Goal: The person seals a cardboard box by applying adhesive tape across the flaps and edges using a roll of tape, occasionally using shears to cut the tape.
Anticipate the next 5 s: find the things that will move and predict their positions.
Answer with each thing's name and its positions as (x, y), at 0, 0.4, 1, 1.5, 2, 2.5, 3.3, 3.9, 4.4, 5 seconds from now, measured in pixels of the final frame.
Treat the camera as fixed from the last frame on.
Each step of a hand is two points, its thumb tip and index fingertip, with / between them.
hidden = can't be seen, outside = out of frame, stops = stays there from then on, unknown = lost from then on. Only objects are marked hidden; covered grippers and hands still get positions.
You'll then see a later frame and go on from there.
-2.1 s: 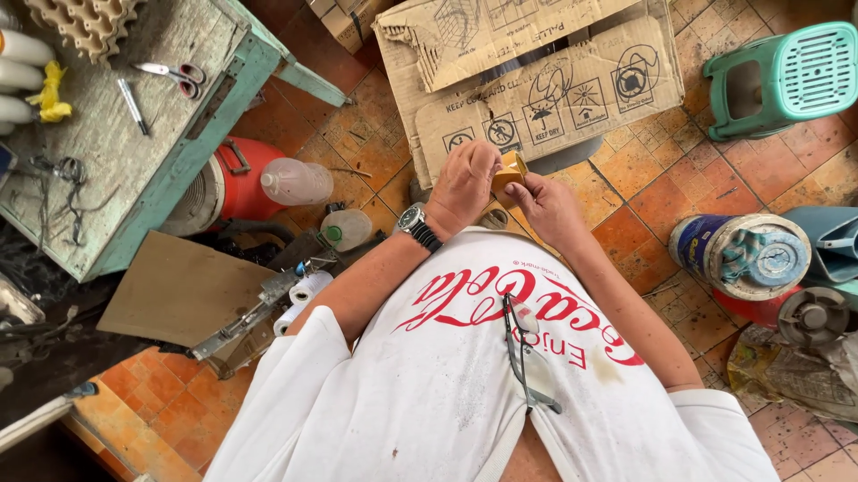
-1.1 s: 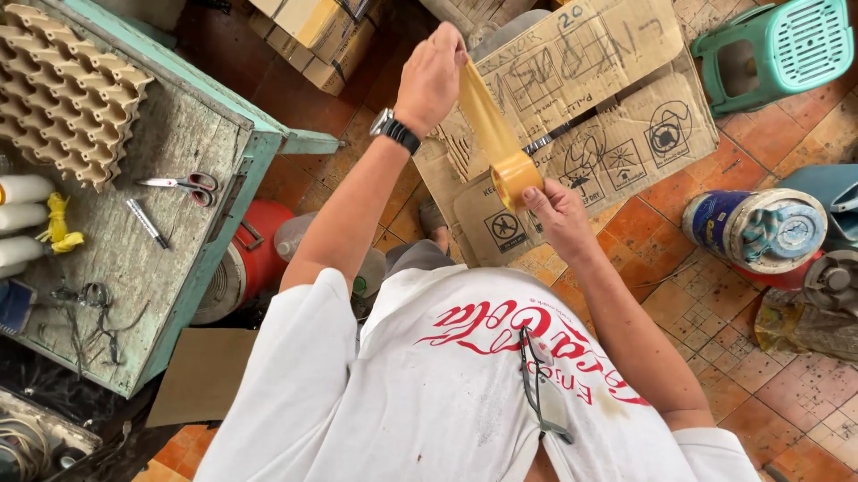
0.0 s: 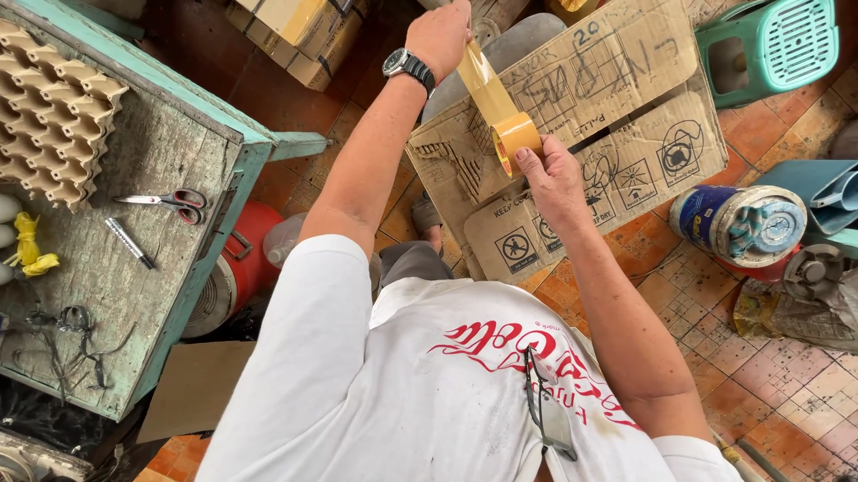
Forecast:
roll of tan packing tape: (517, 142) (520, 142) (522, 148) (522, 148) (543, 189) (559, 216) (565, 224) (600, 303) (588, 295) (577, 280)
printed cardboard box: (566, 141) (566, 141) (566, 141) (566, 141) (557, 146) (557, 148) (564, 155) (565, 172) (569, 180) (570, 180)
left hand: (460, 33)/(461, 34) (473, 80)/(474, 78) (474, 125)/(457, 123) (506, 228)/(497, 237) (541, 266)/(540, 262) (532, 260)/(547, 260) (533, 281)/(546, 268) (545, 271)/(538, 269) (550, 272)/(537, 272) (554, 277)/(542, 270)
right hand: (519, 150)/(521, 156) (524, 150)/(525, 154) (529, 149)/(531, 158) (533, 145)/(521, 149) (550, 174)/(545, 191) (566, 210)/(568, 224) (568, 229)/(574, 239) (592, 289)/(608, 323) (575, 282)/(592, 310) (562, 269)/(578, 290)

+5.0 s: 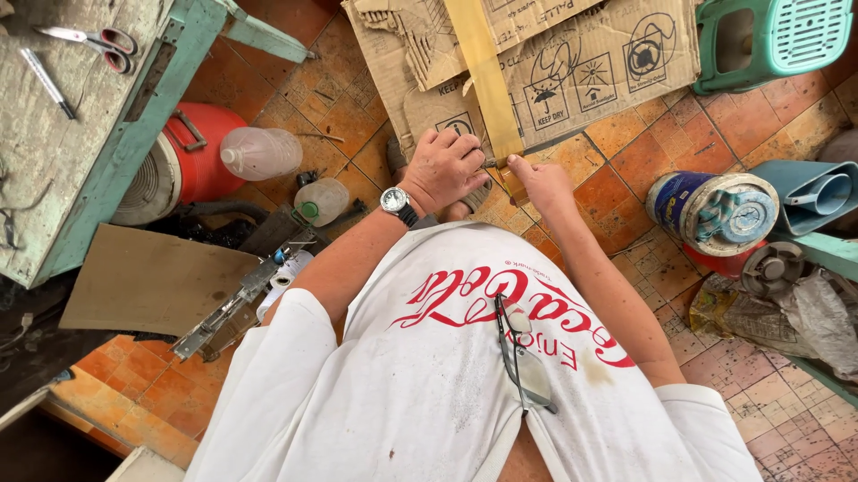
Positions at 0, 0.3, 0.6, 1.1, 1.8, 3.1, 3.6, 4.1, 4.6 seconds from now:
left hand: (489, 171)/(477, 161) (515, 143)/(510, 135) (459, 121)/(469, 104) (462, 119)/(469, 89) (461, 80)/(456, 76) (454, 69)/(454, 72) (456, 87)/(458, 79) (457, 98)/(462, 78) (454, 78)/(451, 78)

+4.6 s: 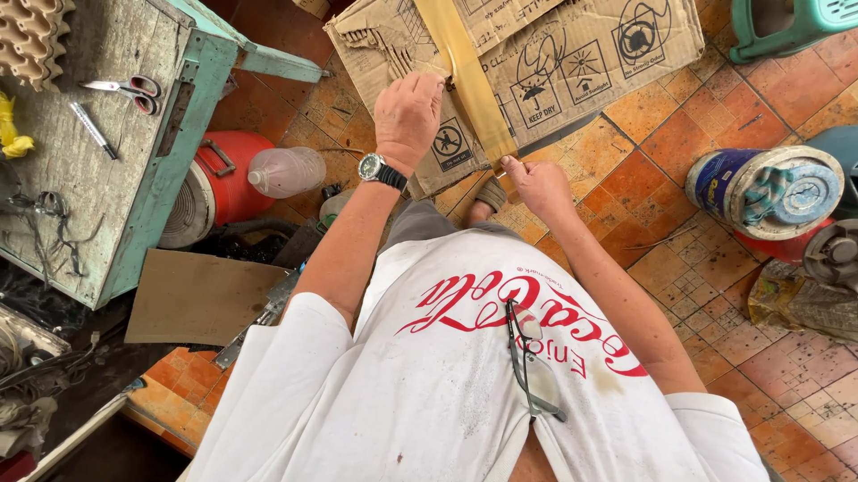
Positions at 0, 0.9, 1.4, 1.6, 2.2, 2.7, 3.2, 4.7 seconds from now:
left hand: (440, 88)/(438, 88) (515, 159)/(525, 115) (504, 139)/(522, 110) (500, 136)/(523, 105) (504, 143)/(520, 108) (489, 43)/outside outside (136, 74)/(122, 95)
right hand: (504, 156)/(526, 194) (512, 181)/(525, 200) (512, 160)/(510, 183) (512, 165)/(523, 182) (517, 161)/(530, 119) (441, 162)/(467, 99) (442, 156)/(461, 99) (447, 153)/(472, 102)

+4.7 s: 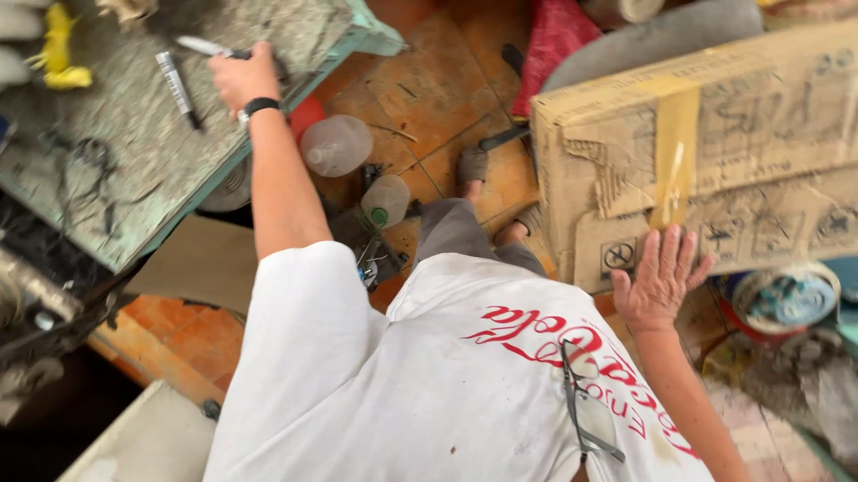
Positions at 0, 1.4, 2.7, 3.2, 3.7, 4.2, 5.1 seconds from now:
roll of tan packing tape: hidden hidden (637, 266) (638, 272) (633, 272) (635, 285) (550, 322)
scissors with red and black handles: (231, 54) (666, 321) (725, 272) (699, 272) (679, 271) (676, 276) (662, 252)
left hand: (259, 49)/(231, 64) (670, 331)/(679, 318) (638, 265)/(625, 265) (636, 272)/(617, 263) (636, 270)/(618, 261) (629, 284)/(616, 275) (551, 321)/(535, 308)
right hand: (617, 274)/(655, 231) (675, 366)/(699, 345) (744, 303)/(731, 271) (715, 297)/(699, 267) (693, 296)/(675, 268) (697, 298)/(683, 274) (688, 284)/(674, 254)

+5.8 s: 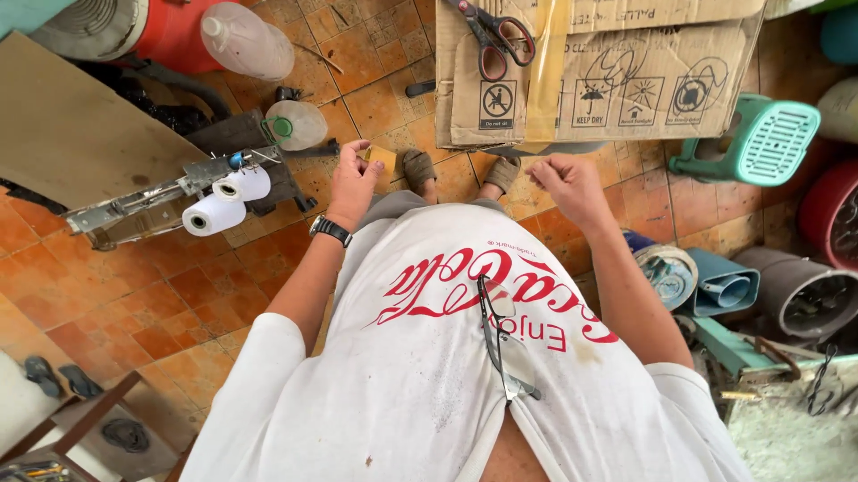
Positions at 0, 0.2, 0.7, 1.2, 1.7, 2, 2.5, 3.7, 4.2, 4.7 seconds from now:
roll of tan packing tape: (379, 163) (373, 159) (361, 172) (423, 152) (635, 157) (700, 172) (721, 180) (721, 19) outside outside
left hand: (378, 162)/(367, 146) (373, 156)/(363, 139) (360, 168)/(348, 151) (420, 162)/(411, 124) (632, 177)/(631, 103) (701, 196)/(721, 124) (726, 175)/(725, 169) outside unknown
right hand: (532, 164)/(528, 173) (524, 158)/(513, 157) (540, 152)/(528, 149) (526, 190)/(519, 171) (617, 189)/(623, 178) (668, 202)/(676, 192) (687, 206)/(693, 198) (729, 24)/(718, 58) outside outside

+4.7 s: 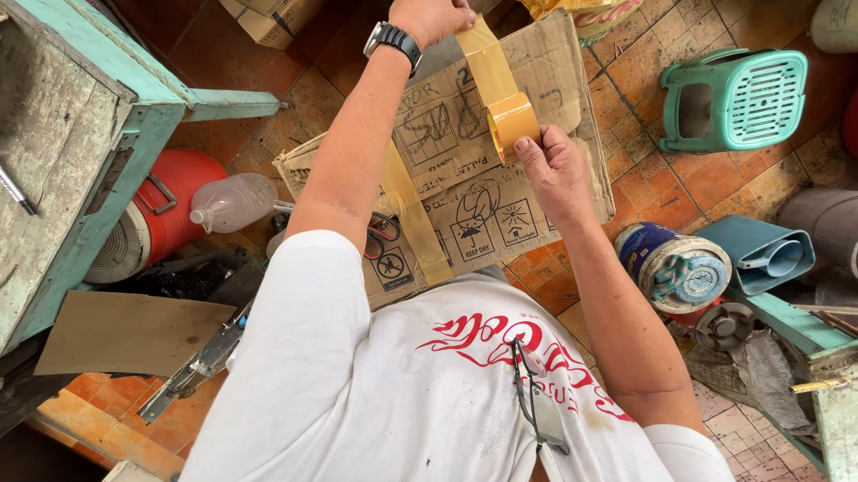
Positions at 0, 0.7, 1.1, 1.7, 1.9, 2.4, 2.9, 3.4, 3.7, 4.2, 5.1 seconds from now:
roll of tan packing tape: (513, 127) (514, 135) (513, 148) (547, 288) (542, 286) (537, 285) stops
printed cardboard box: (453, 167) (453, 167) (453, 167) (453, 167) (453, 167) (453, 167) (453, 167) (448, 186) (450, 183) (452, 179) (465, 187)
left hand: (471, 25)/(469, 31) (491, 38)/(504, 45) (486, 62)/(460, 93) (465, 68)/(455, 81) (465, 71)/(460, 82) (478, 70)/(453, 85) (555, 116)/(557, 117) (567, 164)/(566, 144) (565, 166)/(570, 144) (559, 159)/(569, 143) (554, 182)/(577, 155)
right hand: (520, 139)/(518, 146) (520, 150)/(513, 157) (518, 153)/(527, 175) (553, 274)/(567, 311) (548, 273)/(551, 309) (541, 269)/(560, 310) stops

